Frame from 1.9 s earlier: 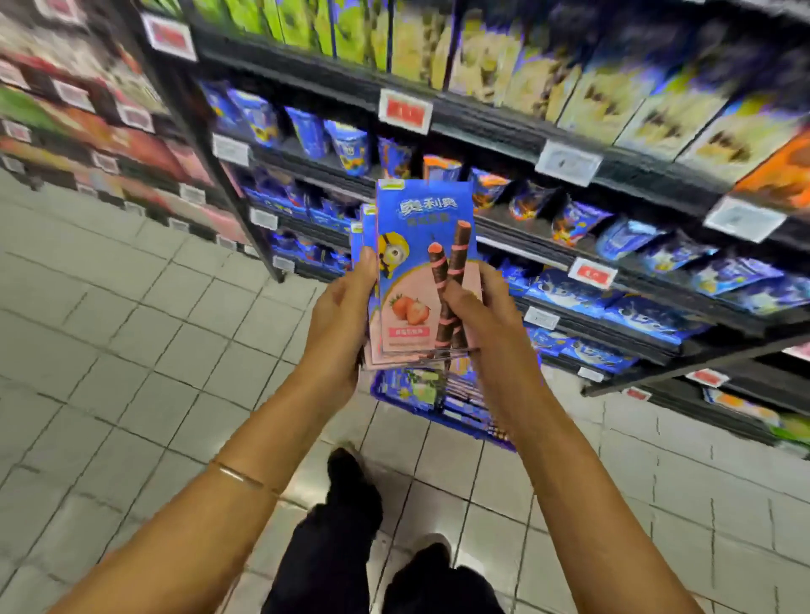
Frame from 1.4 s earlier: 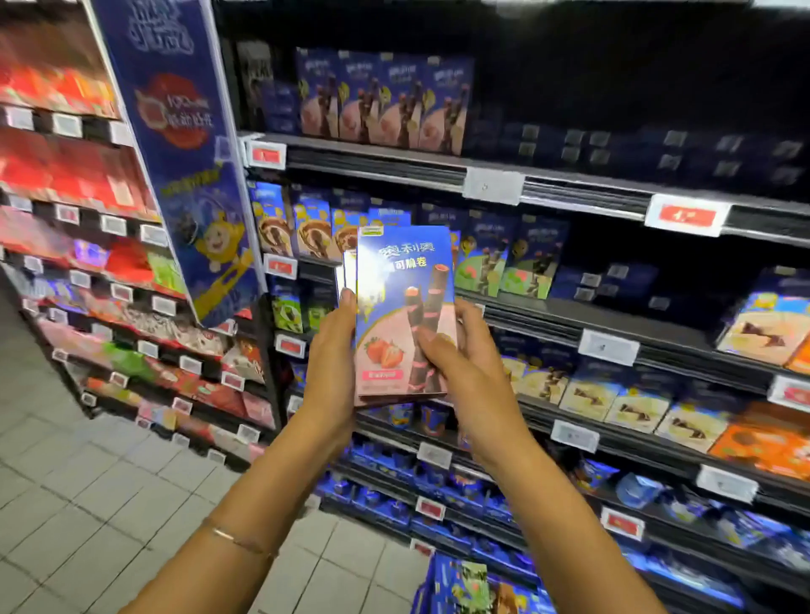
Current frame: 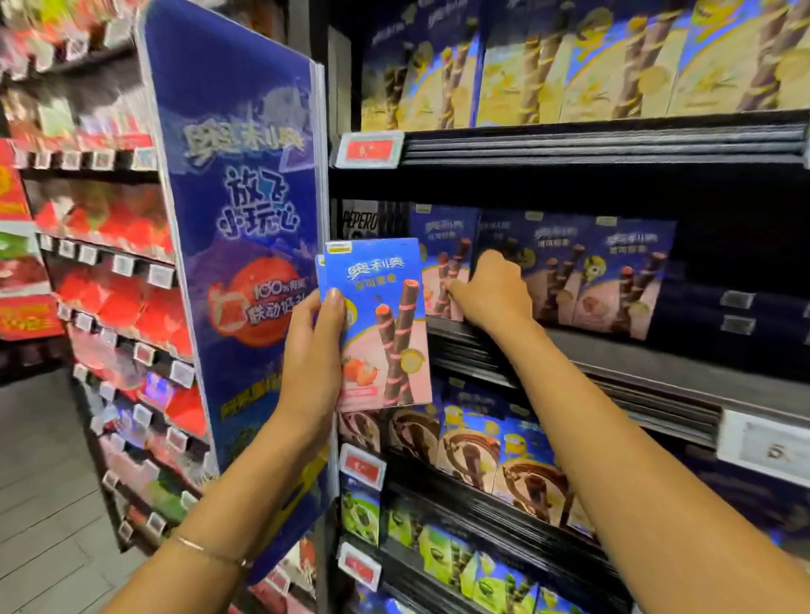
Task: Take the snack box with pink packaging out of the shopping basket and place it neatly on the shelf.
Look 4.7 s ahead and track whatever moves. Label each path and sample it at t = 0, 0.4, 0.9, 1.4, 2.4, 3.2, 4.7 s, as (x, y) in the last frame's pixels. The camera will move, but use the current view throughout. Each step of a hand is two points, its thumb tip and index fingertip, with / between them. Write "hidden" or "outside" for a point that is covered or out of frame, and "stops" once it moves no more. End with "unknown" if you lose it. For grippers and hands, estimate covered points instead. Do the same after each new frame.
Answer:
pink and blue strawberry wafer roll box: (442, 262) (415, 233) (409, 221) (394, 226) stops
pink and blue strawberry wafer roll box: (377, 325) (369, 316) (364, 306) (386, 299) (481, 261) (480, 254) (480, 254)
pink and blue strawberry wafer roll box: hidden hidden hidden (351, 268) (383, 314) (441, 302) (544, 269)
left hand: (338, 291)/(355, 305) (331, 287)/(350, 291) (334, 278)/(350, 292) (355, 267)/(373, 281) (349, 279)/(363, 291) (409, 265)/(419, 276) (422, 268)/(416, 254)
right hand: (452, 280)/(478, 279) (428, 273)/(444, 276) (434, 272)/(444, 278) (398, 303)/(419, 300) (497, 278)/(512, 290) (462, 280)/(477, 276) (571, 277)/(584, 286)

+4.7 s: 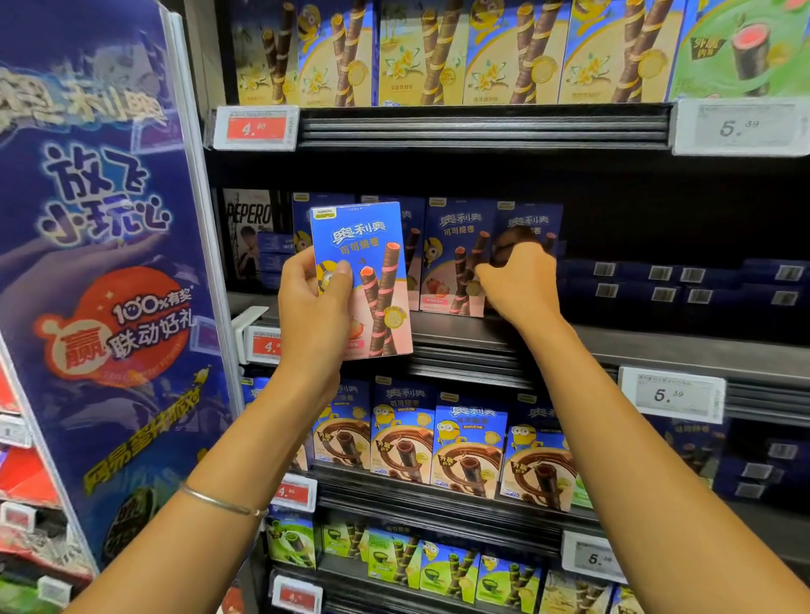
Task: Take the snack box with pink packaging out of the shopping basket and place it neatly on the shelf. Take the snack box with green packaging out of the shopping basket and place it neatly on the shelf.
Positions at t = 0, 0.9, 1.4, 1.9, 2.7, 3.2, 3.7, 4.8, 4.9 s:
pink and blue strawberry wafer roll box: (306, 220) (332, 244) (332, 246) (332, 248) (332, 248) (331, 248) (360, 252) hidden hidden
pink and blue strawberry wafer roll box: (456, 256) (457, 256) (457, 256) (459, 257) (459, 256) (457, 256) (483, 261) hidden hidden
pink and blue strawberry wafer roll box: (362, 281) (557, 268) (532, 263) (528, 260) (527, 261) (528, 261) (552, 265) hidden hidden
left hand: (335, 265)/(326, 249) (369, 256)/(296, 228) (359, 265)/(292, 248) (360, 268)/(306, 252) (353, 272)/(299, 248) (345, 267)/(301, 253) (351, 255)/(343, 239) outside outside
right hand: (482, 261)/(493, 269) (571, 279)/(594, 263) (553, 281)/(566, 271) (551, 284)/(559, 275) (554, 284)/(561, 283) (545, 281)/(549, 280) (601, 273)/(589, 265) outside outside

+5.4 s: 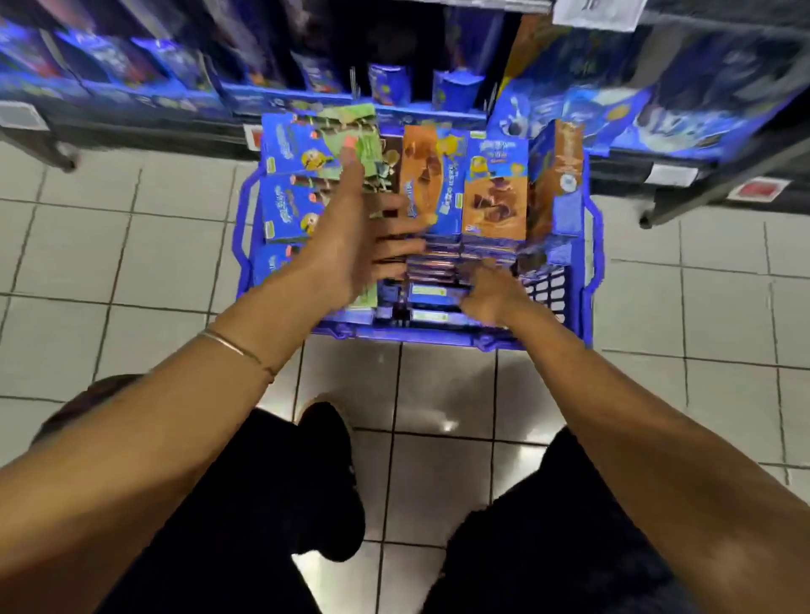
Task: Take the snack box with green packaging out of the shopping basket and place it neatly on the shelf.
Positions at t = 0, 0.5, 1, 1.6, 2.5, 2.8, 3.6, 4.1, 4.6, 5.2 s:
pink and blue strawberry wafer roll box: (437, 295) (439, 292) (464, 251) (400, 231) (383, 210) (384, 218) hidden hidden hidden hidden
pink and blue strawberry wafer roll box: (439, 317) (439, 317) (439, 317) (451, 318) (475, 273) (510, 203) (394, 236) (388, 245) (389, 257) (400, 259)
left hand: (341, 152)/(408, 208) (355, 170)/(421, 219) (371, 164)/(428, 212) (365, 200)/(382, 223) (299, 162)/(369, 173) (313, 160)/(382, 184) (352, 178)/(392, 196) (328, 195)/(380, 203) (328, 206)/(385, 212) (343, 209)/(398, 224)
right hand: (453, 298)/(460, 272) (460, 300)/(459, 280) (512, 239)/(497, 233) (459, 278)/(462, 289) (486, 240)/(479, 262) (577, 168)/(546, 180) (456, 194)/(432, 214) (457, 306)/(472, 307) (468, 314)/(474, 298) (462, 304)/(459, 287)

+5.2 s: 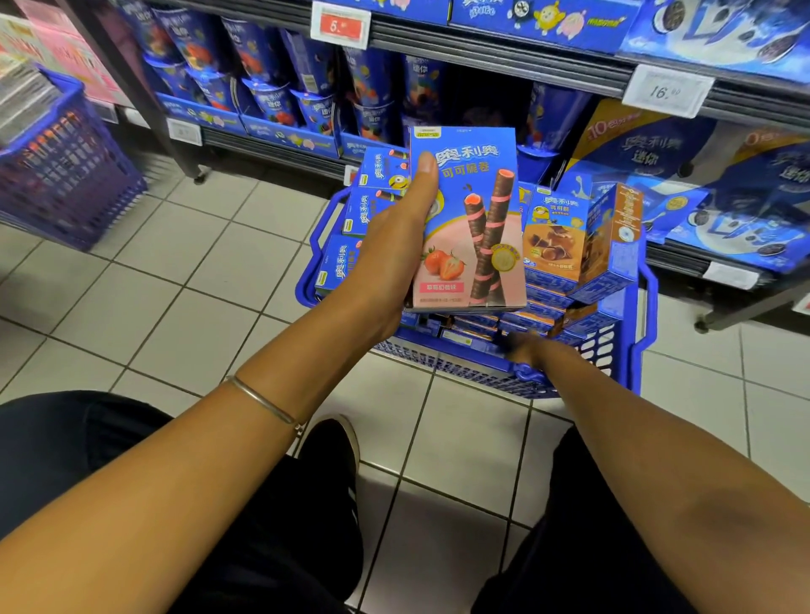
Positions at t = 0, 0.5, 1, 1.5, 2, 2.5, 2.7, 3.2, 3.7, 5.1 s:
pink and blue strawberry wafer roll box: (468, 218) (467, 219) (477, 207) (468, 206) (445, 223) hidden hidden hidden hidden hidden
pink and blue strawberry wafer roll box: hidden (472, 338) (501, 328) (579, 228) (517, 202) (490, 178) (487, 176) (491, 179) (499, 187) (420, 178)
left hand: (430, 166)/(469, 205) (433, 166)/(465, 209) (446, 149)/(478, 189) (434, 147)/(470, 188) (443, 153)/(479, 205) (476, 166)/(479, 186) (467, 162)/(472, 176) (472, 172)/(458, 191) (478, 173)/(470, 191) (426, 131)/(457, 158)
right hand: (501, 352)/(500, 338) (495, 348)/(495, 335) (524, 296)/(522, 314) (638, 227)/(608, 230) (537, 227)/(531, 220) (544, 201)/(509, 202) (502, 285)/(498, 302) (489, 352)/(487, 343) (480, 350)/(476, 343) (503, 165)/(478, 166)

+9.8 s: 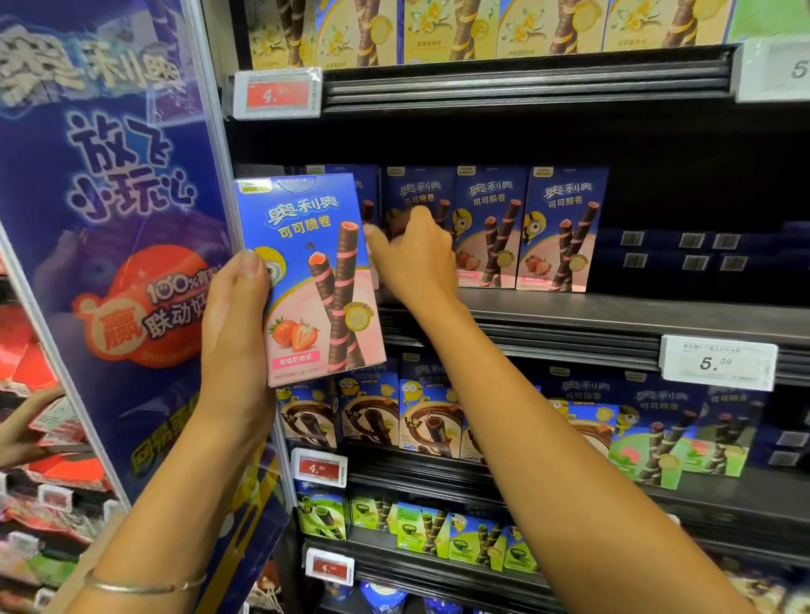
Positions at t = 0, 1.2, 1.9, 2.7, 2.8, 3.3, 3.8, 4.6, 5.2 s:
pink and blue strawberry wafer roll box: hidden hidden hidden (341, 236) (361, 240) (359, 241) (369, 243) (598, 225) (572, 235)
pink and blue strawberry wafer roll box: hidden (322, 243) (329, 244) (419, 223) (472, 216) (500, 232) (488, 230) stops
pink and blue strawberry wafer roll box: (311, 279) (447, 232) (414, 228) (422, 229) (423, 229) (430, 229) stops
pink and blue strawberry wafer roll box: (359, 209) (394, 223) hidden hidden hidden hidden hidden (343, 225) (341, 226)
left hand: (250, 249)/(276, 250) (283, 210)/(285, 219) (291, 210)/(296, 217) (327, 211)/(328, 205) (329, 230)/(315, 207) (328, 230)/(311, 209) (340, 232)/(323, 210) (390, 217)/(316, 184) (377, 234)/(302, 215)
right hand: (369, 225)/(399, 235) (444, 246)/(487, 241) (415, 244)/(454, 238) (453, 234)/(469, 218) (500, 226)/(518, 210) (527, 238)/(545, 231) (509, 230)/(540, 230) (612, 242)/(635, 220) (572, 249)/(608, 232)

